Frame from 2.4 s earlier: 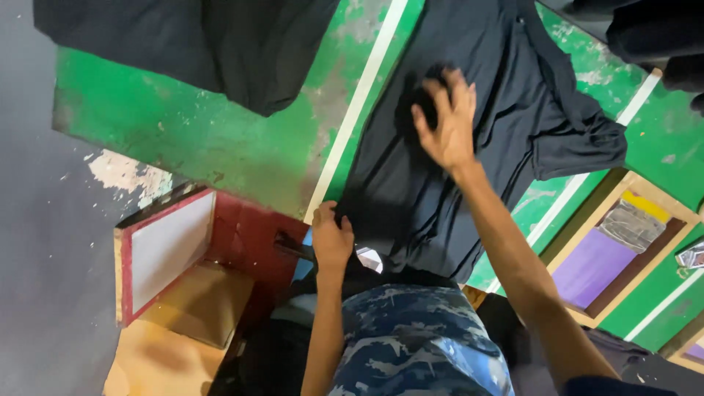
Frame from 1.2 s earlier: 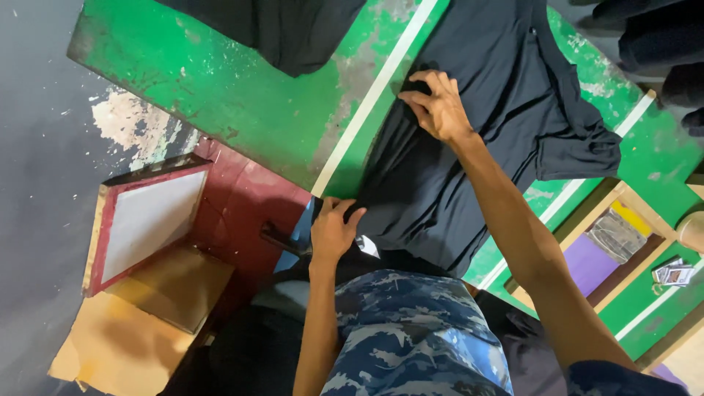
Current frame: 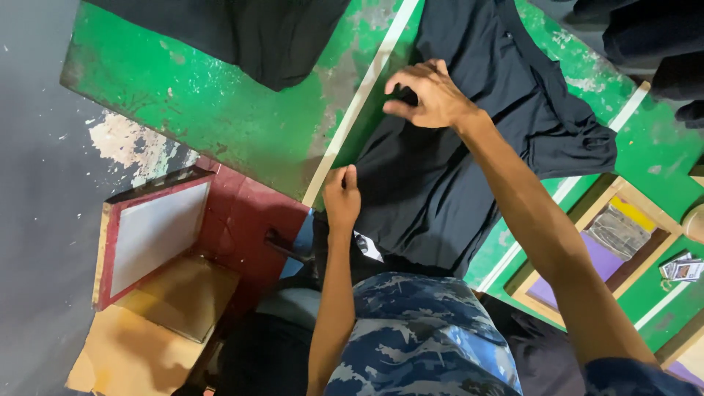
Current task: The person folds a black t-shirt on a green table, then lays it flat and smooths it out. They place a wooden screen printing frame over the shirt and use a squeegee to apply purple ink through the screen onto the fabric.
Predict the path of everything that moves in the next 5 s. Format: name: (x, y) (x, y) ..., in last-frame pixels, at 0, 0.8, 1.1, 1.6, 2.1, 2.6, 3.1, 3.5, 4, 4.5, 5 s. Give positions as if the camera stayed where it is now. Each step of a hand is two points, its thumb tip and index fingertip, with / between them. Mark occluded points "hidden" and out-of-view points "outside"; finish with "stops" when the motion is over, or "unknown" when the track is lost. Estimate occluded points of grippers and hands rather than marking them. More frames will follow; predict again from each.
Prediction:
black t-shirt: (468, 137) (465, 128) (458, 123) (465, 121) (505, 124) (481, 161) (491, 161) (502, 160) (532, 160) (524, 166) (522, 178)
left hand: (353, 168)/(354, 167) (344, 166)/(336, 171) (376, 180)/(371, 157) (385, 187)/(368, 163) (478, 119)/(490, 106) (545, 101)/(587, 78) (582, 73)/(581, 62) (582, 97)/(590, 79) (649, 83)/(666, 81) (596, 160)/(609, 162) (596, 167)/(599, 166)
right hand: (390, 104)/(392, 98) (377, 83)/(383, 68) (425, 31)/outside (427, 23)/outside (510, 133)/(533, 127) (515, 178)/(529, 188) (536, 203)/(549, 210) (543, 196)/(539, 200) (538, 199)/(537, 200) (525, 235)/(533, 240) (518, 247)/(519, 251)

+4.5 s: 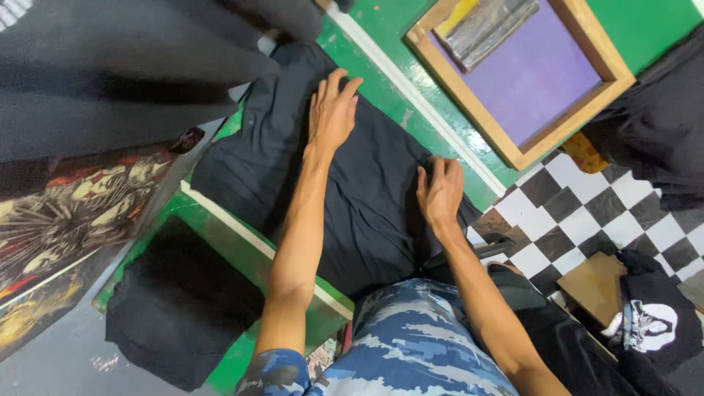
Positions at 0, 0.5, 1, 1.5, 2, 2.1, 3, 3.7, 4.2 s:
black t-shirt: (336, 181) (346, 184) (336, 178) (336, 194) (336, 196) (337, 195) (322, 197) (318, 192) (306, 186)
left hand: (354, 95)/(359, 81) (359, 99)/(360, 94) (426, 163)/(421, 158) (369, 247)/(350, 235) (376, 262)/(351, 253) (374, 264)/(345, 257) (352, 259)/(328, 251) (320, 231)/(293, 223) (269, 180)/(248, 166)
right hand: (421, 168)/(431, 159) (435, 174)/(445, 166) (459, 199)/(461, 191) (416, 221)/(411, 197) (409, 233)/(400, 203) (412, 230)/(400, 202) (392, 225)/(379, 198) (361, 190)/(349, 161) (287, 143)/(273, 118)

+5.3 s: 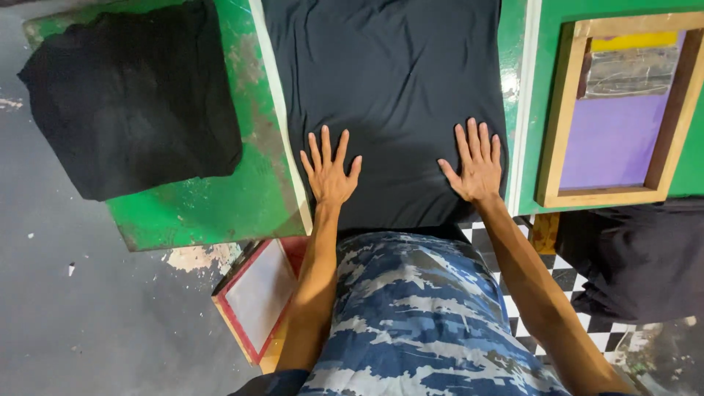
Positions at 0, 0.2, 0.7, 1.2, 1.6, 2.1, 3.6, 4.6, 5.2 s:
black t-shirt: (394, 105) (392, 109) (393, 110) (391, 108) (390, 106) (387, 94) (388, 87) (394, 121) (389, 128)
left hand: (360, 159)/(346, 132) (367, 181)/(357, 156) (370, 197)/(356, 170) (364, 184)/(353, 156) (355, 145)/(342, 117) (348, 102)/(334, 70) (369, 94)/(361, 61) (371, 194)/(360, 170) (373, 203)/(364, 179)
right hand: (437, 161)/(455, 126) (426, 185)/(442, 150) (433, 194)/(446, 160) (438, 184)/(449, 151) (426, 136)/(442, 102) (431, 87)/(451, 50) (415, 79)/(430, 40) (435, 191)/(449, 160) (435, 201)/(448, 168)

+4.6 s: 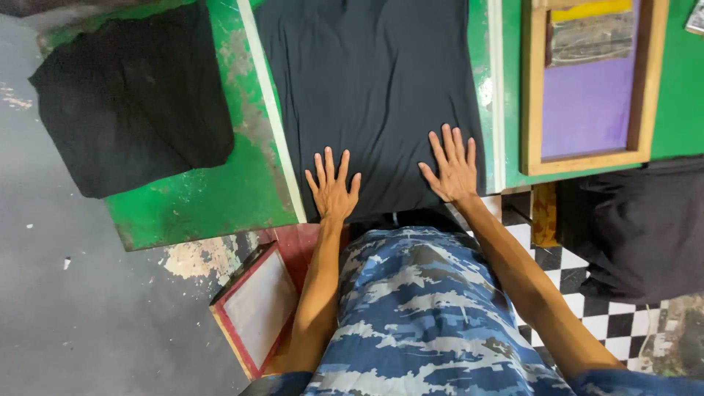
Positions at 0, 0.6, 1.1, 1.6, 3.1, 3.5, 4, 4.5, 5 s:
wooden screen frame with purple mesh: (591, 79) (591, 79) (591, 79) (591, 79) (590, 77) (570, 83) (552, 89) (392, 113) (375, 104)
left hand: (359, 173)/(347, 150) (361, 181)/(351, 157) (360, 177)/(349, 152) (361, 70)/(341, 42) (539, 96)/(531, 92) (545, 102)/(516, 105) (516, 115)/(492, 109) (351, 140)/(338, 134) (331, 132)/(320, 127)
right hand: (420, 164)/(431, 132) (421, 173)/(431, 139) (418, 164)/(431, 131) (405, 87)/(419, 43) (604, 85)/(612, 77) (643, 90)/(651, 70) (620, 114)/(621, 89) (446, 134)/(443, 111) (423, 126)/(421, 109)

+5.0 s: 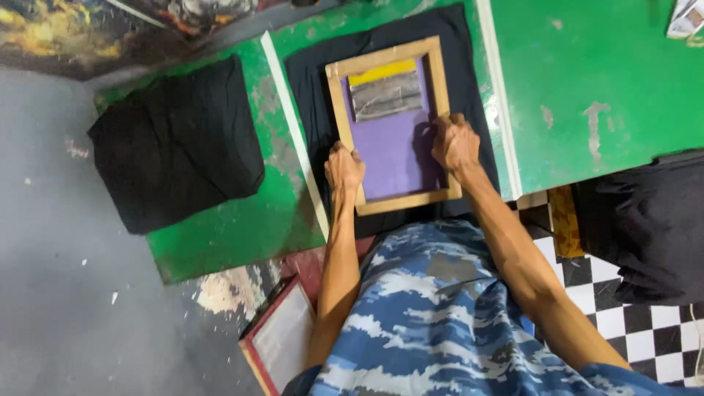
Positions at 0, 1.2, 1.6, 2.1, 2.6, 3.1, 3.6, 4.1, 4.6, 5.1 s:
squeegee with yellow blade: (385, 90) (388, 106) (389, 102) (408, 203) (389, 101) (398, 127) (400, 137) (394, 104) (392, 104) (403, 152)
left hand: (355, 152)/(345, 149) (381, 129)/(379, 85) (376, 112)/(376, 88) (393, 202)/(394, 179) (373, 109)/(378, 90) (381, 136)/(385, 119) (387, 154)/(390, 134) (382, 109)/(383, 99) (379, 106)/(380, 97) (388, 162)/(388, 149)
right hand: (441, 139)/(437, 124) (404, 122)/(401, 81) (407, 98)/(400, 84) (429, 197)/(413, 172) (411, 99)/(402, 85) (415, 126)/(407, 113) (423, 144)/(420, 133) (422, 117)/(410, 92) (417, 114)/(406, 93) (419, 152)/(410, 142)

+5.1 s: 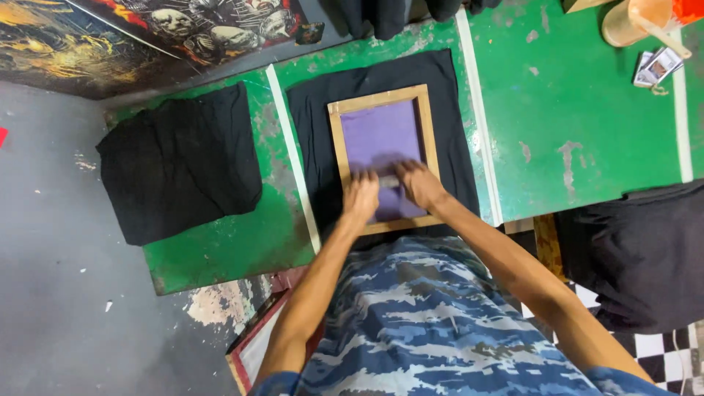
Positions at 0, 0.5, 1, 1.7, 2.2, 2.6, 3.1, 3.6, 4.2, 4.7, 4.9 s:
squeegee with yellow blade: (387, 178) (381, 134) (388, 210) (378, 136) (387, 222) (377, 135) (378, 134) (383, 175) (374, 131) (375, 137) (375, 137)
left hand: (371, 188)/(371, 175) (362, 134)/(363, 127) (374, 219)/(373, 203) (360, 136)/(361, 130) (372, 222)/(373, 209) (359, 137)/(360, 129) (362, 141)/(361, 133) (366, 184)/(366, 166) (355, 141)/(357, 127) (363, 183)/(364, 150) (380, 223)/(379, 203)
right hand: (400, 179)/(392, 170) (397, 149)/(388, 123) (405, 212)/(394, 197) (396, 154)/(387, 125) (402, 223)/(395, 204) (397, 142)/(387, 123) (398, 151)/(388, 126) (388, 190)/(382, 166) (383, 150)/(376, 133) (388, 177)/(384, 157) (398, 220)/(387, 208)

